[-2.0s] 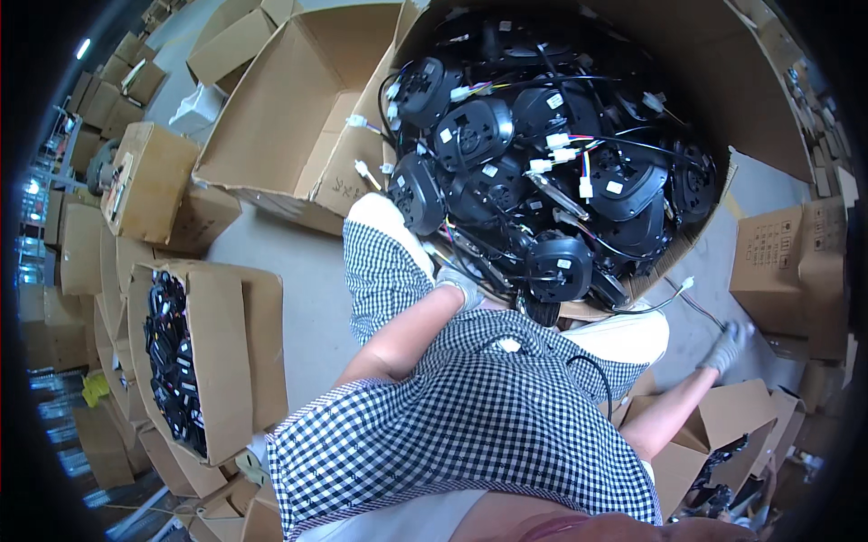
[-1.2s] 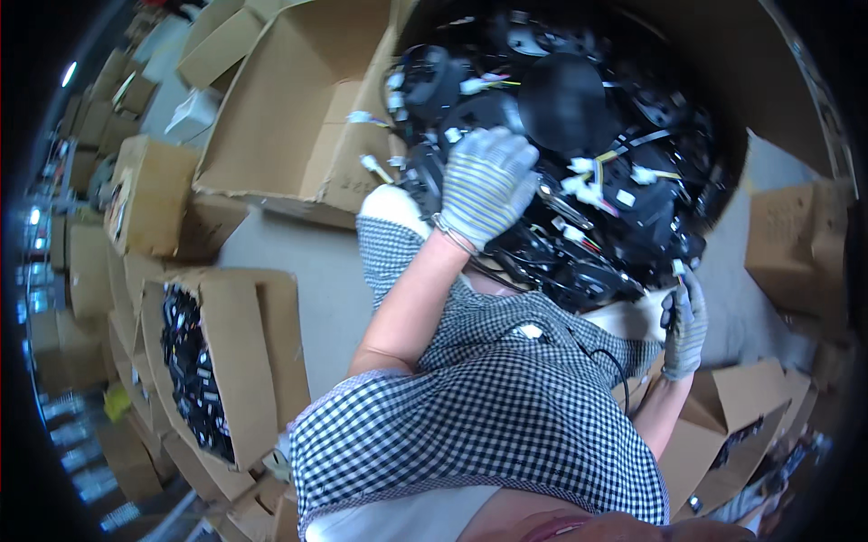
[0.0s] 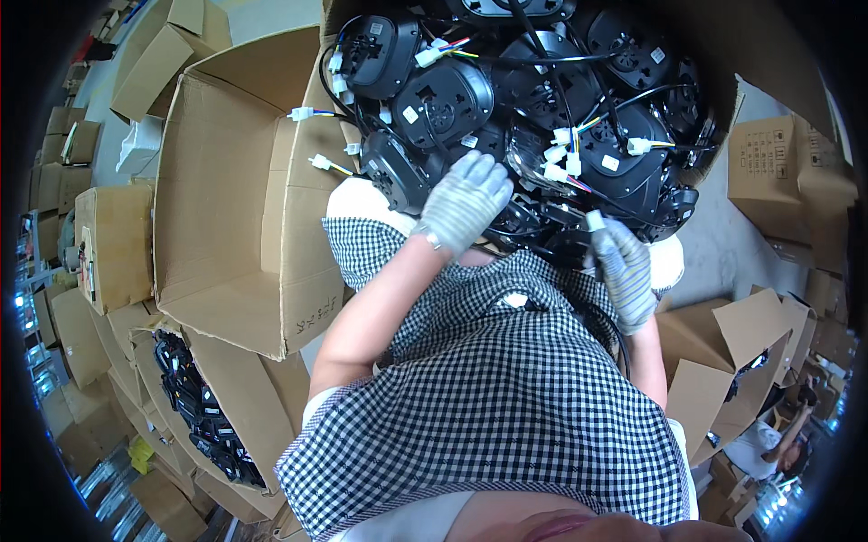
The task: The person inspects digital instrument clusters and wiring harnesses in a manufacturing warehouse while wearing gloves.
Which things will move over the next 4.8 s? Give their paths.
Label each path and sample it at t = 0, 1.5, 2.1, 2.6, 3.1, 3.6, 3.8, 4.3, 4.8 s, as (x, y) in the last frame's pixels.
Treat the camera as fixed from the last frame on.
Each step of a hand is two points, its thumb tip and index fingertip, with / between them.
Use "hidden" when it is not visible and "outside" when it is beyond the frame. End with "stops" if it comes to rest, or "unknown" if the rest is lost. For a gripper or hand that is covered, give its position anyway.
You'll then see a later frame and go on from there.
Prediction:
multicolored test cable with white plug: (595, 224) (528, 239) (497, 271) (497, 275) (497, 277) (506, 250) (504, 248) (557, 113) (586, 143)
black instrument cluster: (441, 103) (441, 103) (445, 116) (408, 120) (407, 131) (386, 156) stops
black instrument cluster: (631, 47) (631, 47) (631, 47) (631, 47) (631, 47) (631, 47) (631, 47) (631, 47) (574, 93)
left hand: (495, 196)/(507, 184) (496, 240)/(509, 208) (463, 149)/(424, 91) (411, 147)/(401, 104) (420, 172)/(397, 119) (490, 261)/(476, 196) (496, 262)/(496, 229) (481, 218)/(484, 197) (445, 173)/(463, 144)
right hand: (598, 231)/(587, 229) (541, 241)/(524, 266) (505, 279)/(499, 277) (508, 278)/(503, 282) (508, 277)/(502, 283) (523, 254)/(507, 261) (516, 250)/(509, 252) (573, 121)/(545, 127) (603, 148)/(574, 148)

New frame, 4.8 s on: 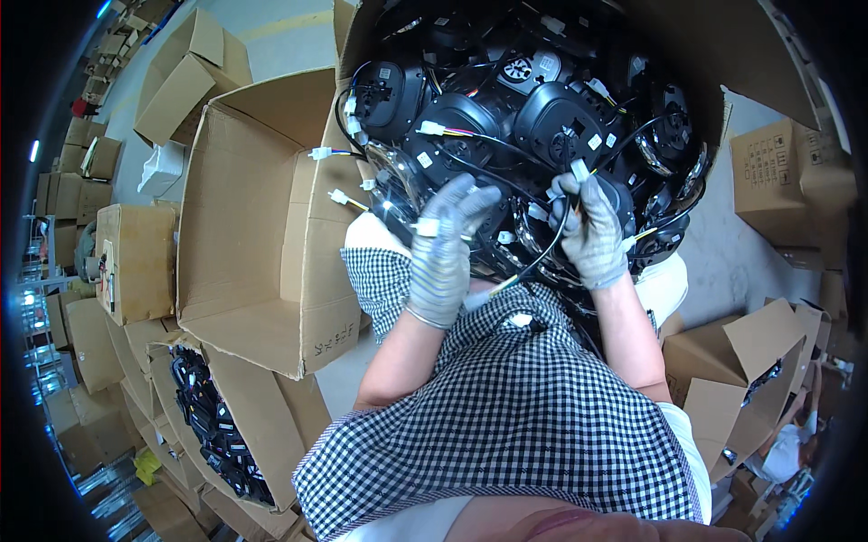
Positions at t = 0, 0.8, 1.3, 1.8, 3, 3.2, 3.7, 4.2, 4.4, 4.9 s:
multicolored test cable with white plug: (580, 173) (571, 187) (548, 263) (538, 258) (574, 237) (550, 265) (517, 294) (514, 299) (578, 261) (621, 318)
black instrument cluster: (560, 129) (585, 144) (569, 202) (573, 204) (556, 213) (555, 214) (552, 215) (545, 214) (541, 213) (541, 225)
left hand: (450, 207)/(468, 180) (540, 294)/(541, 240) (509, 251)/(505, 222) (520, 266)/(514, 247) (515, 279)/(509, 239) (523, 276)/(512, 248) (516, 304)/(511, 279) (508, 305)/(511, 282) (490, 265)/(482, 246) (512, 228)/(508, 207)
right hand: (596, 177)/(571, 179) (586, 194)/(564, 195) (563, 258)/(544, 285) (552, 264)/(544, 273) (582, 242)/(571, 252) (563, 268)/(552, 278) (526, 299)/(521, 305) (526, 298)/(516, 302) (587, 282)/(574, 283) (562, 252)/(574, 213)

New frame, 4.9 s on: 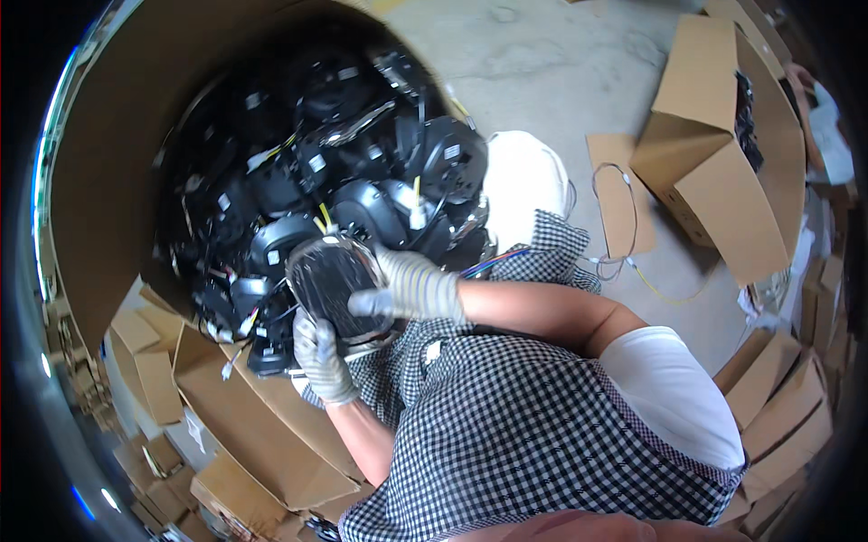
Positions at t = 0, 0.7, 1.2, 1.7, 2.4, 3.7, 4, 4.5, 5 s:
multicolored test cable with white plug: (491, 263) (410, 276) (352, 285) (327, 300) (352, 369) (362, 325) (343, 297) (273, 354) (387, 330)
black instrument cluster: (339, 289) (601, 175) (515, 188) (515, 188) (515, 188) (515, 188) hidden hidden hidden
black instrument cluster: hidden hidden (356, 298) (356, 311) (329, 325) (369, 301) (340, 365) stops
black instrument cluster: (285, 248) (285, 248) (285, 248) (285, 248) (285, 248) (285, 248) (285, 248) (296, 285) (326, 299)
left hand: (322, 318)/(315, 300) (273, 341)/(281, 322) (276, 358)/(287, 336) (275, 363)/(282, 323) (367, 373)/(357, 348) (378, 359)/(361, 339) (352, 351)/(343, 334) (309, 399)/(299, 359) (331, 386)/(321, 350)
right hand: (356, 302)/(348, 252) (638, 178)/(625, 177) (527, 85)/(503, 83) (335, 307)/(341, 296) (355, 372)/(376, 372) (383, 340)/(379, 337) (345, 295)/(359, 282) (295, 356)/(281, 351) (383, 398)/(385, 386)

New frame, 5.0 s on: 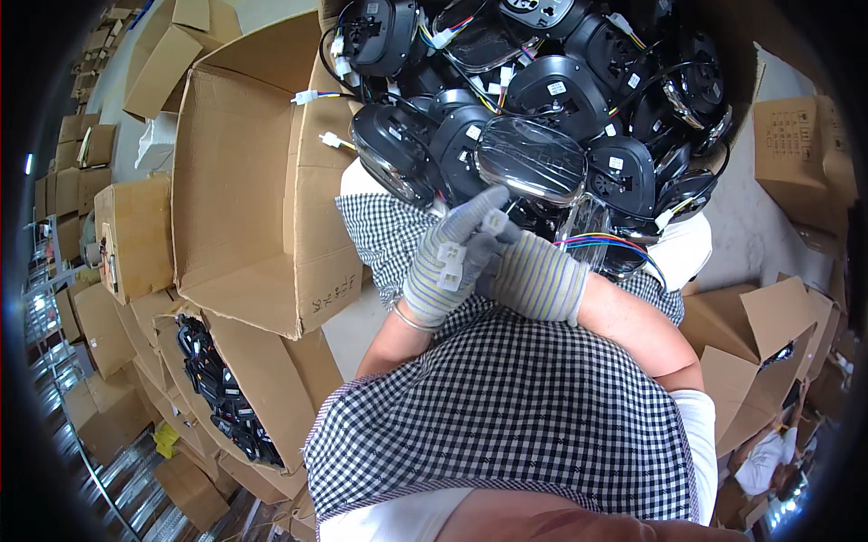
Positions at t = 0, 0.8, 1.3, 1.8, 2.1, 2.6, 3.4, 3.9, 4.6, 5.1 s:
multicolored test cable with white plug: (570, 244) (508, 269) (459, 99) (517, 209) (563, 209) (542, 249) (532, 258) (538, 256) (629, 105) (540, 220)
black instrument cluster: (532, 160) (531, 160) (528, 191) stops
black instrument cluster: (556, 98) (556, 98) (556, 98) (540, 111) (550, 111) (538, 108) (537, 122) (556, 127) stops
left hand: (493, 240)/(486, 191) (484, 274)/(499, 248) (480, 247)/(496, 227) (455, 190)/(462, 143) (484, 216)/(497, 193) (509, 246)/(514, 234) (502, 274)/(505, 254) (513, 274)/(509, 254) (486, 237)/(494, 220) (484, 192)/(500, 159)
right hand: (481, 289)/(487, 279) (516, 277)/(514, 293) (474, 103)/(483, 105) (525, 216)/(526, 206) (567, 217)/(557, 225) (554, 256)/(562, 255) (586, 129)/(562, 99) (580, 249)/(573, 211) (632, 101)/(633, 95) (559, 220)/(541, 215)

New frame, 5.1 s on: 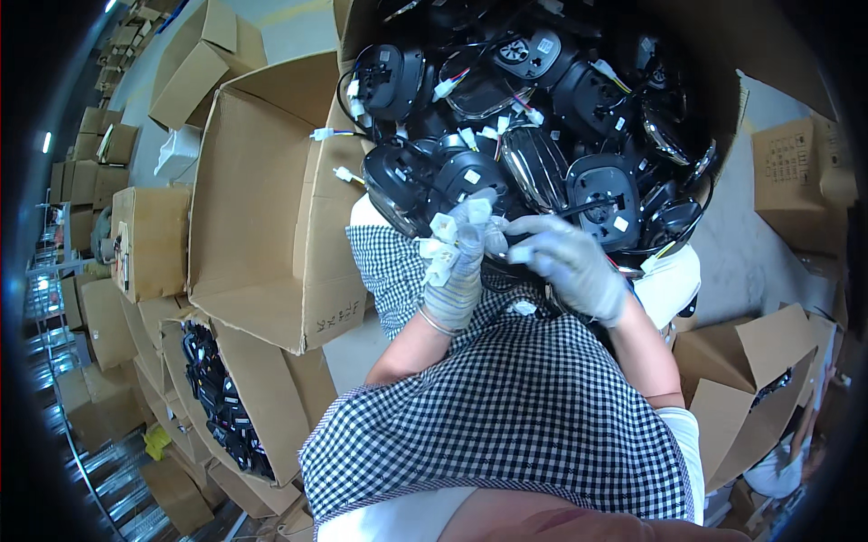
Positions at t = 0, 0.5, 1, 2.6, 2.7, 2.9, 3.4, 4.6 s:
multicolored test cable with white plug: (519, 253) (540, 269) (530, 301) (599, 170) (575, 153) (561, 134) (558, 95) (616, 264)
black instrument cluster: (604, 201) (599, 195) (597, 205) (563, 206) stops
black instrument cluster: (593, 102) (593, 102) (593, 102) (593, 102) (593, 102) (593, 102) (593, 102) (616, 140)
left hand: (469, 228)/(489, 199) (510, 269)/(515, 262) (513, 310)/(512, 286) (439, 276)/(453, 247) (416, 290)/(431, 241) (427, 285)/(431, 229) (442, 252)/(446, 217) (518, 189)/(530, 164)
right hand: (536, 254)/(522, 249) (558, 273)/(554, 273) (547, 310)/(543, 314) (605, 184)/(598, 181) (584, 157)/(583, 158) (568, 141)/(566, 142) (562, 111)/(552, 105) (502, 228)/(505, 237)

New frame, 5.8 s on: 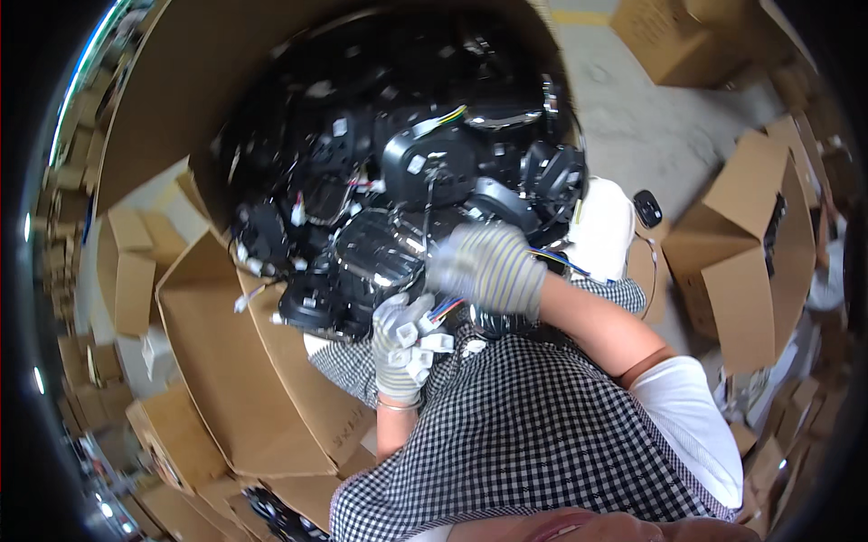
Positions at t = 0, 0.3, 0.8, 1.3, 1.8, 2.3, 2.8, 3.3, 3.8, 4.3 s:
multicolored test cable with white plug: (441, 312) (494, 343) (502, 363) (500, 360) (389, 237) (398, 158) (407, 308) (420, 309) (438, 303) (469, 321)
black instrument cluster: (431, 165) (426, 158) (461, 173) (408, 210) (384, 211) stops
black instrument cluster: (502, 206) (502, 206) hidden hidden hidden (498, 217) (479, 174) (475, 192) (474, 194) (484, 194)
left hand: (438, 328)/(426, 306) (466, 338)/(466, 315) (483, 357)/(475, 324) (473, 345)/(467, 319) (389, 321)/(384, 310) (385, 326)/(380, 302) (418, 316)/(408, 270) (399, 310)/(408, 288) (429, 309)/(422, 294) (441, 320)/(439, 310)
right hand: (438, 277)/(436, 264) (389, 214)/(410, 137) (497, 169)/(502, 113) (441, 199)/(438, 141) (443, 213)/(437, 204) (434, 157)/(430, 149) (424, 325)/(398, 312) (454, 289)/(433, 279) (459, 296)/(453, 287) (464, 189)/(433, 147)

